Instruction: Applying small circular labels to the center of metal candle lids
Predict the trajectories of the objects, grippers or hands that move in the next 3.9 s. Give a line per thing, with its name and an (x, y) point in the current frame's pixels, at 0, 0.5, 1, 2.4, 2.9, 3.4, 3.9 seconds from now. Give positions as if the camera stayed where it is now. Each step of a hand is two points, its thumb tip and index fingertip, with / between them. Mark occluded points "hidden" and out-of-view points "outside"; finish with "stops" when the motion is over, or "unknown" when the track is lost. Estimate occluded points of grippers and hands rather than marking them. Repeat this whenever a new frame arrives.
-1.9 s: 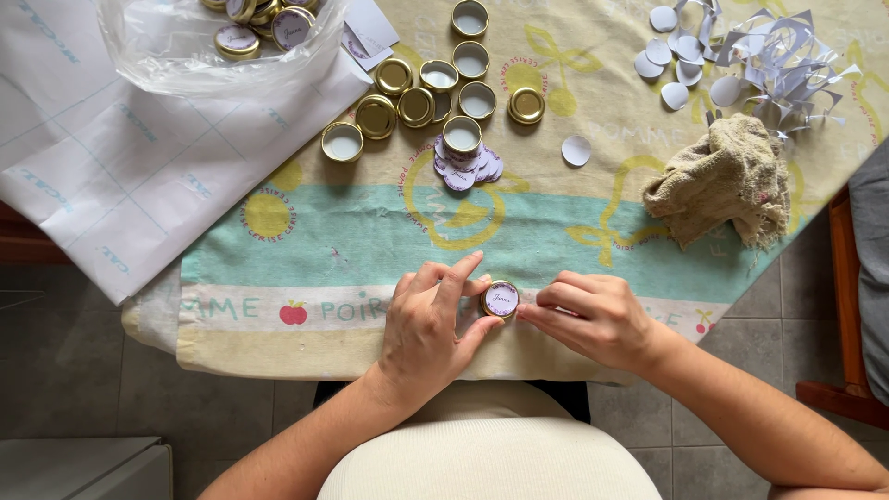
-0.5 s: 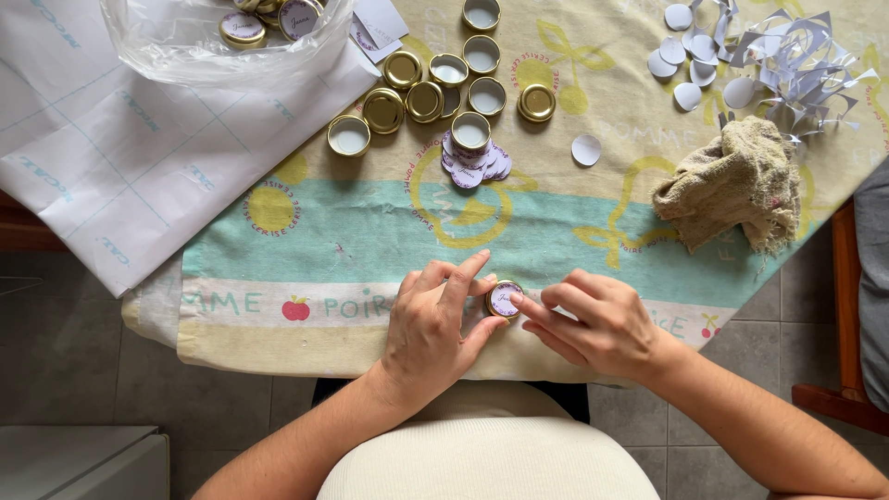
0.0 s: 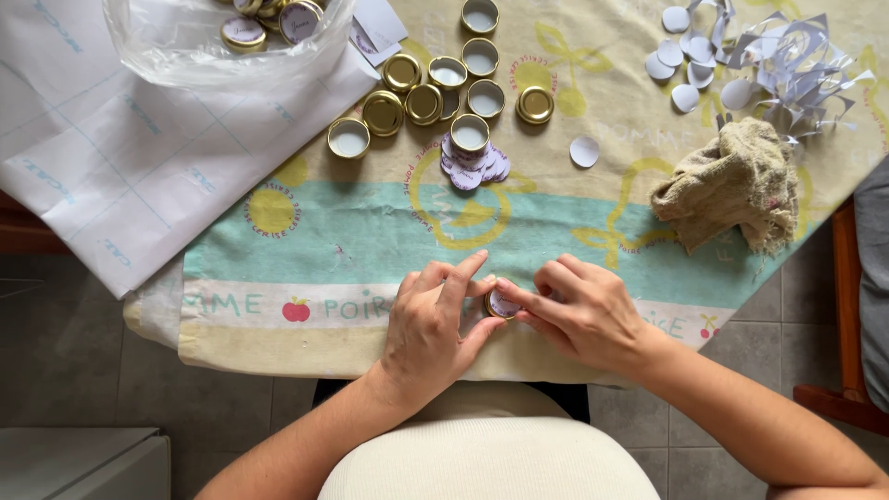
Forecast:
gold metal lid with purple label: (501, 301) (505, 301) (507, 303) (252, 4) stops
gold metal lid: (347, 137) (347, 137) (347, 137) (351, 138) (544, 185) (577, 193) (609, 202)
beige terry rag: (729, 185) (729, 185) (729, 185) (729, 185) (740, 187) (775, 188) (760, 193)
left hand: (502, 321)/(487, 255) (499, 325)/(486, 256) (504, 324)/(488, 258) (365, 177)/(355, 143) (574, 185)/(571, 166) (659, 114)/(703, 160) (576, 107)/(650, 184)
right hand: (522, 311)/(504, 284) (523, 335)/(498, 306) (532, 316)/(512, 291) (572, 269)/(559, 258) (670, 217)/(689, 194) (651, 256)/(690, 163) (644, 244)/(718, 163)

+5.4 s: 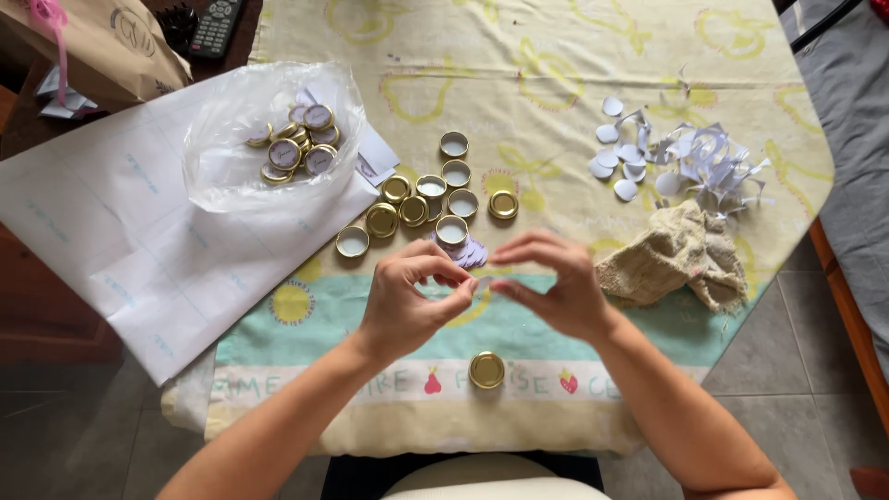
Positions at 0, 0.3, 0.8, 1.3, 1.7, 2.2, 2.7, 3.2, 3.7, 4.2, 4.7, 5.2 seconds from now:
round purple label: hidden (501, 273) (497, 286) (498, 291) (497, 291) (497, 292) (497, 292) (497, 293) (497, 294) (506, 320) stops
left hand: (477, 286)/(471, 287) (500, 285)/(509, 262) (487, 308)/(491, 277) (486, 312)/(492, 286) (487, 312)/(494, 286) (486, 313)/(492, 288) (487, 313)/(492, 287) (486, 315)/(492, 288) (486, 315)/(492, 288) (495, 339)/(499, 315) stops
right hand: (488, 282)/(491, 264) (512, 283)/(517, 268) (501, 297)/(504, 283) (505, 301)/(503, 292) (505, 302)/(503, 293) (505, 303)/(503, 294) (506, 305)/(502, 294) (506, 303)/(502, 295) (506, 303)/(502, 293) (524, 343)/(511, 326) (525, 351)/(511, 336) (527, 350)/(512, 335)

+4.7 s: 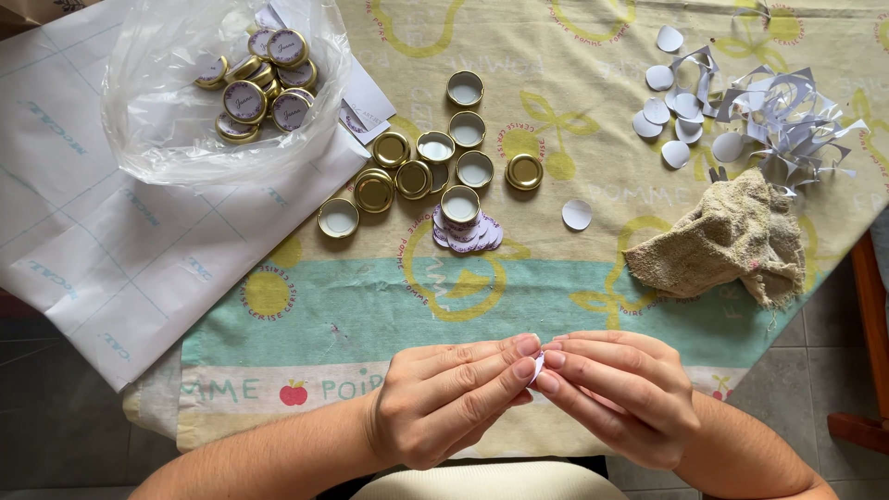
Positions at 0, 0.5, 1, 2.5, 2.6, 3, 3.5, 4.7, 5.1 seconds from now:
round purple label: (535, 367) (535, 366) (536, 364) (536, 361) (536, 361) (535, 362) (536, 362) (533, 357) (525, 340)
left hand: (521, 393)/(531, 367) (522, 390)/(531, 364) (522, 390)/(531, 364) (520, 389)/(530, 363) (520, 389)/(530, 363) (521, 388)/(530, 362) (518, 391)/(532, 364) (505, 391)/(530, 358) (508, 365)/(524, 329)
right hand: (557, 398)/(540, 378) (559, 397)/(541, 377) (557, 395)/(540, 375) (558, 392)/(540, 371) (557, 391)/(542, 371) (561, 391)/(544, 372) (559, 390)/(545, 374) (548, 380)/(540, 366) (535, 367)/(536, 351)

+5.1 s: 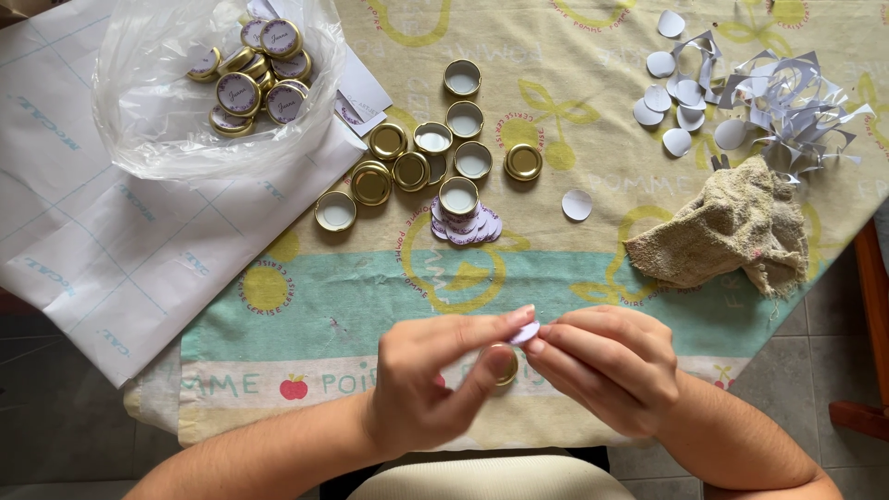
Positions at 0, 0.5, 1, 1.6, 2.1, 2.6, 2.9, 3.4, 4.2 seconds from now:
round purple label: (524, 332) (519, 318) (487, 287) (515, 333) (520, 364) (506, 358) stops
round white backing paper: hidden (522, 323) (628, 211) stops
left hand: (506, 357)/(523, 321) (500, 324)/(510, 324) (485, 266)/(500, 284) (518, 331)/(527, 348) (493, 391)/(479, 352) (511, 393)/(491, 368) (510, 392)/(487, 386) stops
right hand: (535, 359)/(535, 343) (563, 355)/(529, 332) (629, 211)/(641, 183) (520, 328)/(521, 325) (539, 365)/(539, 364) (522, 365)/(524, 364) stops

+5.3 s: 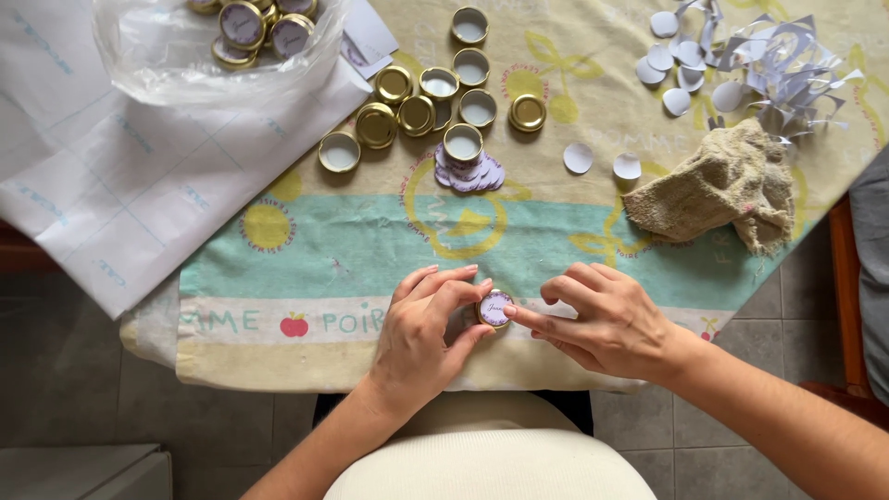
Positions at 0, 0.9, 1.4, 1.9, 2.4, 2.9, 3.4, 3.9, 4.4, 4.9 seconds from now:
left hand: (495, 327)/(479, 302) (490, 327)/(475, 302) (490, 328)/(478, 301) (494, 328)/(477, 303) (494, 326)/(475, 303) (491, 327)/(477, 303) (493, 327)/(475, 302) (490, 326)/(474, 302) (482, 325)/(478, 252) (488, 329)/(475, 266)
right hand: (538, 327)/(515, 315) (502, 357)/(494, 311) (502, 353)/(497, 312) (523, 331)/(510, 310) (511, 326)/(501, 307) (497, 326)/(502, 317) (500, 318)/(538, 318) (501, 320)/(538, 320) (517, 329)/(505, 294) (522, 350)/(508, 315)

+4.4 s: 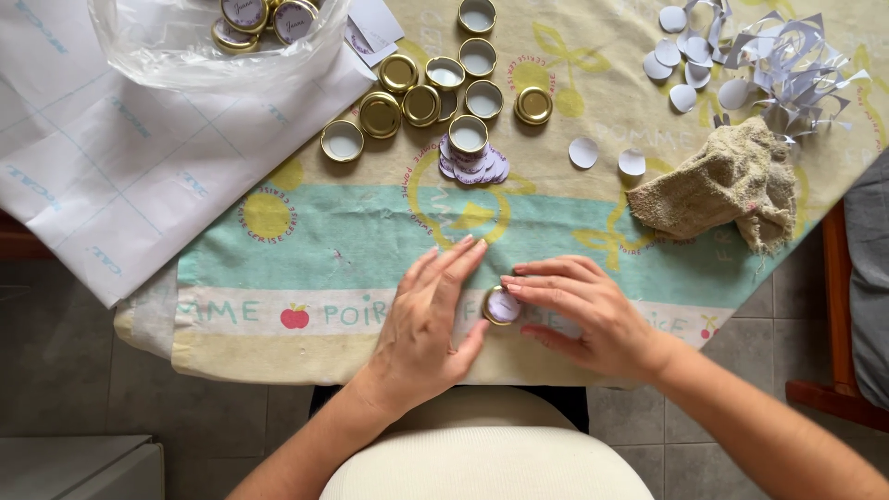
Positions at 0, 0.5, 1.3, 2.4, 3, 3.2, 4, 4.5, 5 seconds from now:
left hand: (486, 319)/(485, 246) (492, 323)/(481, 259) (489, 318)/(477, 259) (490, 319)/(477, 259) (495, 318)/(487, 260) (508, 332)/(484, 258) (496, 329)/(475, 261) stops
right hand: (521, 324)/(510, 288) (525, 345)/(513, 310) (522, 338)/(495, 308) (530, 328)/(500, 294) (540, 327)/(535, 272) (528, 350)/(535, 287) (515, 340)/(502, 303) (492, 366)/(483, 301) (507, 363)/(498, 317)

